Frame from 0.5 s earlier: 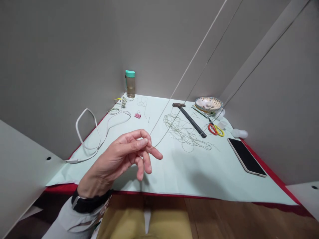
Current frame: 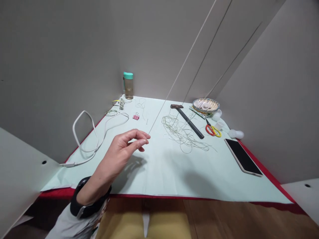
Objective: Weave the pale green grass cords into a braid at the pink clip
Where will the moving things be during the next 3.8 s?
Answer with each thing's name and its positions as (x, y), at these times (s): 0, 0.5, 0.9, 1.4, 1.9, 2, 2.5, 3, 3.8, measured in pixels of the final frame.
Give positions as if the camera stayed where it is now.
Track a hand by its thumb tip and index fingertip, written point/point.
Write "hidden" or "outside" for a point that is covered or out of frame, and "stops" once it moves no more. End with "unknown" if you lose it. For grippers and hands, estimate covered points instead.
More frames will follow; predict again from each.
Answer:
pale green grass cord: (192, 48) (184, 62) (176, 77) (176, 99) (170, 114) (168, 123) (154, 131) (157, 139) (148, 121)
left hand: (148, 140)/(147, 146) (127, 88)/(134, 79) (187, 81)/(192, 84) (164, 88)/(164, 98) (133, 96)/(130, 102) (143, 106)/(139, 111) (158, 132)/(147, 136) (161, 137)/(154, 143) (161, 102)/(156, 110)

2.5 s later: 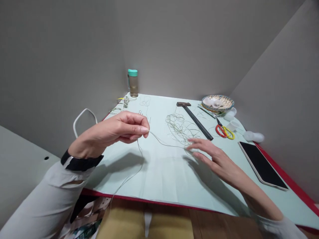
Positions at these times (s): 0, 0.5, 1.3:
pale green grass cord: (151, 132) (157, 140) (145, 121)
left hand: (154, 133)/(142, 138) (161, 138)/(154, 144) (161, 100)/(154, 108)
right hand: (192, 151)/(188, 152) (157, 139)/(159, 146) (154, 98)/(167, 106)

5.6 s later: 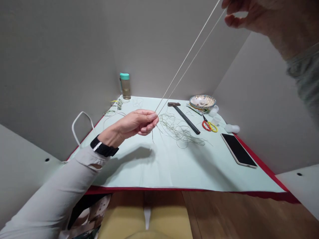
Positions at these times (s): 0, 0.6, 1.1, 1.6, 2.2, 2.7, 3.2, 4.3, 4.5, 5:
pale green grass cord: (192, 49) (187, 53) (172, 93) (160, 135) (151, 147) (148, 149) (149, 153) (148, 141) stops
pink binder clip: hidden hidden (132, 116) (132, 116) (132, 116) (132, 116) (131, 116) (154, 124) stops
left hand: (163, 118)/(153, 127) (157, 123)/(145, 133) (134, 117)/(139, 113) (160, 107)/(159, 113) (155, 133)/(151, 138) (146, 134)/(144, 136) (142, 136)/(146, 140) (147, 125)/(148, 131) stops

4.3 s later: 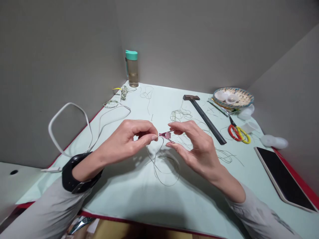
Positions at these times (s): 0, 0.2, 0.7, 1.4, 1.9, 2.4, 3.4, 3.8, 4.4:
pale green grass cord: (155, 163) (154, 162) (156, 163) (156, 163) (157, 164) (156, 163) (156, 150) (155, 150) (154, 153)
pink binder clip: (166, 135) (165, 137) (166, 139) (165, 139) (163, 137) (161, 137) (150, 118) stops
left hand: (156, 135)/(156, 144) (156, 135)/(157, 143) (156, 136)/(156, 144) (157, 137)/(155, 146) (158, 137)/(156, 145) (162, 142)/(160, 142) (150, 131)/(149, 141) (151, 138)/(147, 146) (153, 147)/(147, 157)
right hand: (166, 142)/(168, 128) (166, 143)/(168, 131) (167, 142)/(171, 137) (167, 141)/(171, 138) (165, 141)/(166, 131) (164, 139)/(161, 130) (154, 114)/(148, 113) (155, 117)/(147, 114) (157, 123)/(157, 123)

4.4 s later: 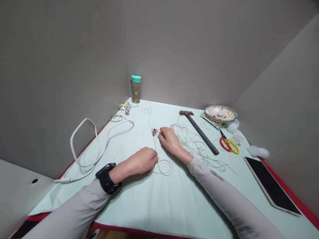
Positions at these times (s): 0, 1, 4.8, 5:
pale green grass cord: (158, 163) (154, 155) (158, 164) (158, 164)
pale green grass cord: (147, 111) (147, 111) (168, 180) (178, 184)
left hand: (157, 157)/(152, 166) (152, 170)/(149, 173) unknown
right hand: (159, 136)/(159, 136) (154, 105)/(155, 106) (272, 196)/(267, 194) (227, 176)/(222, 175)

